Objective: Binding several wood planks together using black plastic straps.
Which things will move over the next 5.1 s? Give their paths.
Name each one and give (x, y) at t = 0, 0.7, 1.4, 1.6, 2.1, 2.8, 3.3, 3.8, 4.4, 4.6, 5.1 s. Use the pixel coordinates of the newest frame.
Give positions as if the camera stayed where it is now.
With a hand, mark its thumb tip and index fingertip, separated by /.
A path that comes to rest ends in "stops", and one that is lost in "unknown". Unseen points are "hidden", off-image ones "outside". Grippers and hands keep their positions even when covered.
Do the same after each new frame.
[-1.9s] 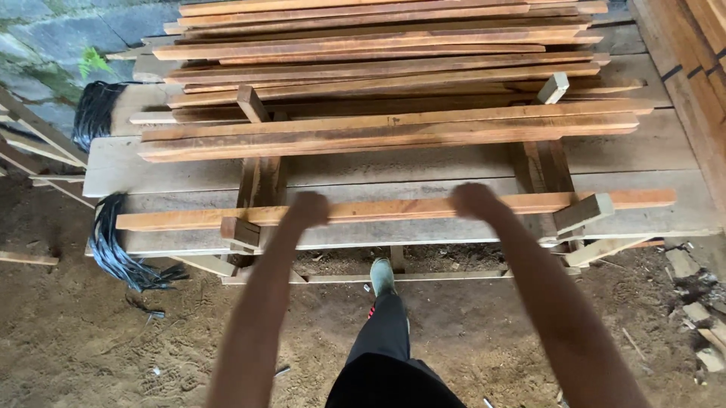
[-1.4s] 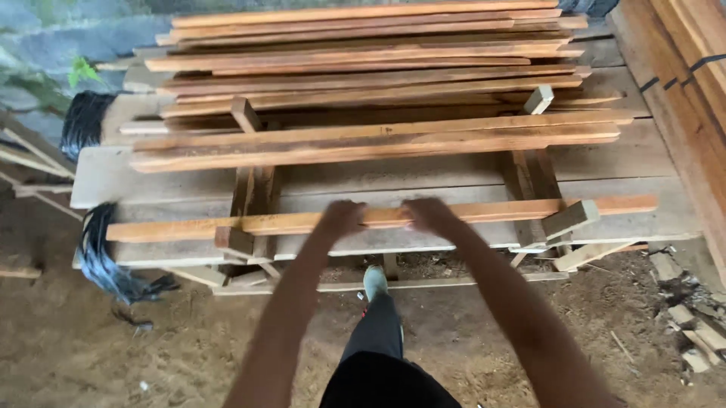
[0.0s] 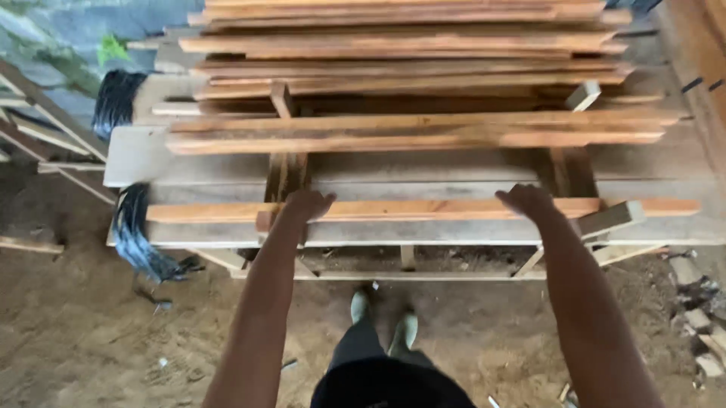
dark brown wood plank: (413, 137) (413, 137) (402, 140) (403, 144) (404, 152) (406, 154) (402, 152) (402, 157) (400, 174) (400, 182) (402, 200)
left hand: (335, 196)/(320, 208) (338, 208)/(332, 212) (334, 152)/(332, 157) (331, 155)/(329, 160) (329, 163)/(326, 168) (311, 163)/(283, 164) (333, 158)/(329, 151) (333, 162)/(312, 163) (332, 180)/(311, 184) (332, 186)/(308, 187) (335, 203)/(313, 199)
right hand: (497, 194)/(511, 201) (487, 195)/(492, 199) (499, 138)/(490, 150) (497, 143)/(487, 152) (495, 148)/(481, 157) (496, 153)/(496, 175) (461, 158)/(470, 155) (459, 157)/(475, 164) (461, 173)/(470, 168) (464, 180)/(476, 182) (470, 200)/(486, 202)

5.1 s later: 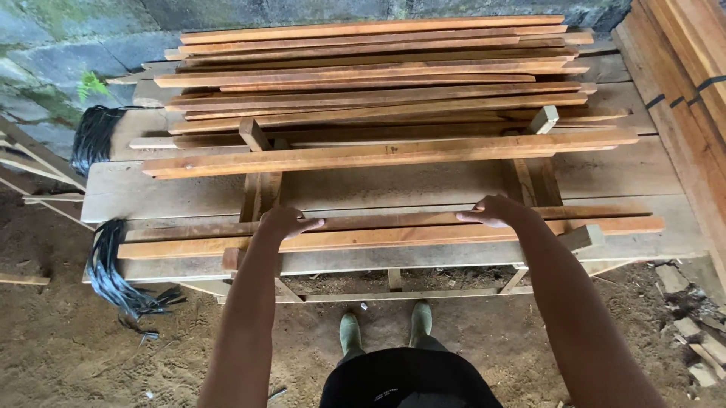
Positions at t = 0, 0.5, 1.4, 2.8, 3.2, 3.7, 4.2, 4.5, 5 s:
orange wood plank with black mark: (390, 154) (390, 154) (390, 154) (390, 154) (390, 154) (393, 167) stops
left hand: (322, 224)/(302, 219) (326, 230)/(302, 227) (333, 255)/(327, 229) (334, 226)/(309, 238) (328, 215)/(323, 216) (321, 178)/(321, 147) (318, 190)/(317, 167) (321, 186)/(313, 172) (329, 164)/(313, 174)
right hand: (457, 216)/(474, 217) (455, 234)/(470, 212) (459, 247)/(456, 228) (454, 207)/(467, 215) (454, 186)/(468, 179) (450, 178)/(462, 161) (451, 178)/(458, 168) (438, 171)/(460, 170) (435, 159)/(447, 164)

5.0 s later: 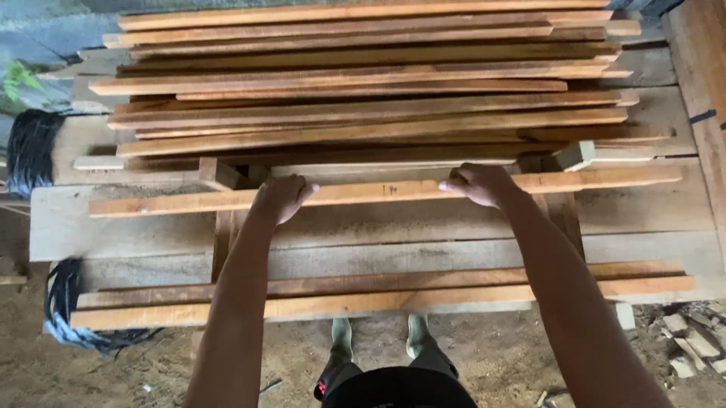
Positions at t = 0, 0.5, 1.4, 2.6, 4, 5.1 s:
dark brown wood plank: (383, 283) (383, 283) (383, 283) (383, 283) (372, 271) (374, 274)
orange wood plank with black mark: (388, 192) (386, 196) (388, 231) (389, 265) (377, 256) (380, 259)
left hand: (316, 187)/(298, 195) (319, 191)/(304, 200) (318, 219)/(304, 225) (318, 255)/(304, 242) (282, 249)/(278, 245) (280, 244)/(273, 248)
right hand: (440, 187)/(452, 186) (438, 186)/(443, 186) (441, 219)/(452, 222) (433, 256)/(459, 239) (447, 239)/(455, 239) (440, 244)/(456, 244)

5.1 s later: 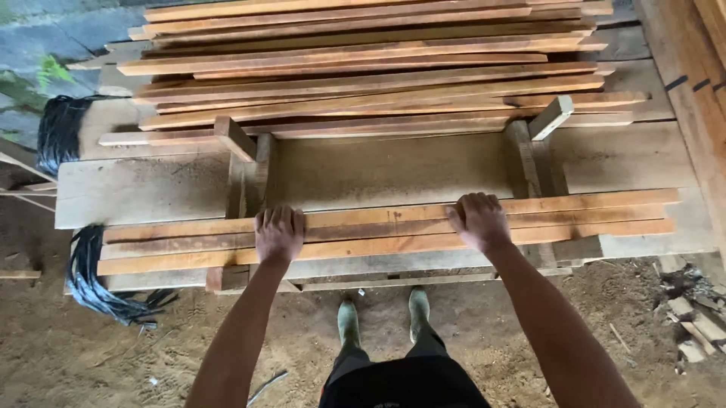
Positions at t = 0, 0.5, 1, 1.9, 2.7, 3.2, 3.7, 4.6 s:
orange wood plank with black mark: (395, 214) (394, 217) (397, 217) (405, 225) (407, 224) (392, 217) (384, 214) (383, 208)
left hand: (298, 210)/(290, 216) (396, 216)/(375, 206) (398, 218)/(376, 208) (403, 225)/(382, 219) (394, 223)/(386, 218) (344, 222)/(337, 222) (288, 211)/(281, 210) (289, 208)/(281, 205)
right hand: (450, 207)/(465, 209) (447, 212)/(463, 214) (472, 217)/(484, 216) (524, 210)/(538, 221) (408, 226)/(421, 223) (396, 215)/(407, 211) (401, 212)/(410, 211) (366, 209)/(387, 204)

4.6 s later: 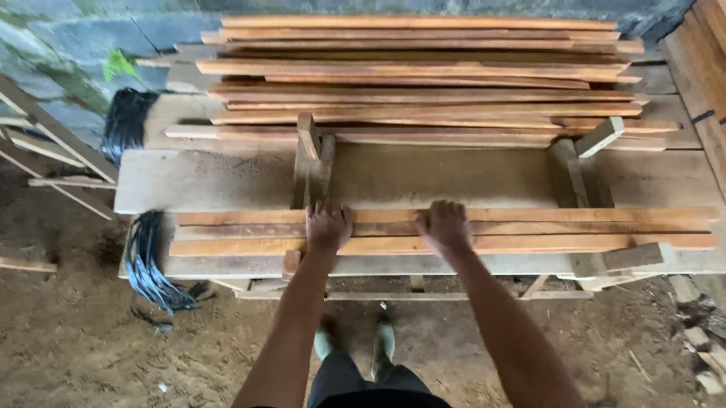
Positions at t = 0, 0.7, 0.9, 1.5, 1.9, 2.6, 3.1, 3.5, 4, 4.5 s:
light orange wood plank: (431, 244) (431, 244) (431, 244) (431, 244) (431, 244) (450, 230) (446, 230) (452, 234) (452, 247) (452, 247)
dark brown wood plank: (431, 229) (432, 226) (433, 229) (427, 227) (450, 222) (430, 217) (429, 217) (439, 221) (435, 227) (423, 229)
orange wood plank with black mark: (434, 215) (437, 212) (436, 216) (429, 213) (449, 207) (430, 202) (429, 203) (439, 207) (436, 212) (422, 215)
left hand: (345, 208)/(335, 206) (302, 215)/(302, 212) (268, 209)/(258, 205) (276, 209)/(266, 194) (201, 198)/(228, 179) (198, 213)/(217, 206) (212, 215)/(228, 202) (221, 214)/(234, 204) (213, 210)/(219, 203) (194, 227)/(199, 218)
right hand: (419, 215)/(437, 213) (360, 209)/(373, 208) (361, 209)/(375, 210) (346, 215)/(366, 206) (325, 211)/(344, 195) (323, 207)/(342, 190) (325, 205)/(343, 192) (328, 200)/(342, 201) (293, 206)/(318, 193) (280, 221)/(301, 198)

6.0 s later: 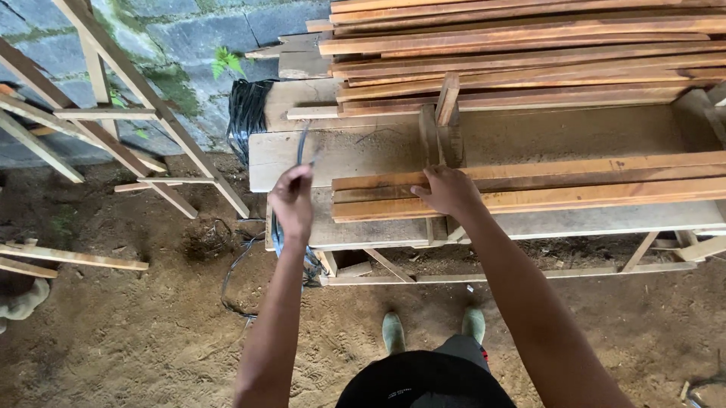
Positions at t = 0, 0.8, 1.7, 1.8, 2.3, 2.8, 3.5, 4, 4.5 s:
dark brown wood plank: (586, 180) (605, 195) stops
orange wood plank with black mark: (584, 167) (604, 181) stops
black plastic strap: (297, 172) (425, 172) (470, 154) (478, 155) (504, 164) (497, 178) (508, 184) (538, 176) (551, 165)
left hand: (305, 172)/(304, 169) (401, 186)/(405, 182) (452, 142)/(460, 138) (446, 139)/(455, 141) (425, 158)/(431, 155) (406, 174)/(414, 173) (477, 176)/(481, 174) (511, 175)/(514, 175) (474, 164)/(475, 168)
right hand: (413, 190)/(429, 168) (436, 134)/(420, 145) (488, 167)/(479, 187) (507, 172)/(496, 188) (591, 178)/(575, 180) (626, 189)/(613, 187) (598, 168)/(604, 132) (550, 184)/(544, 183) (589, 173)/(583, 170)

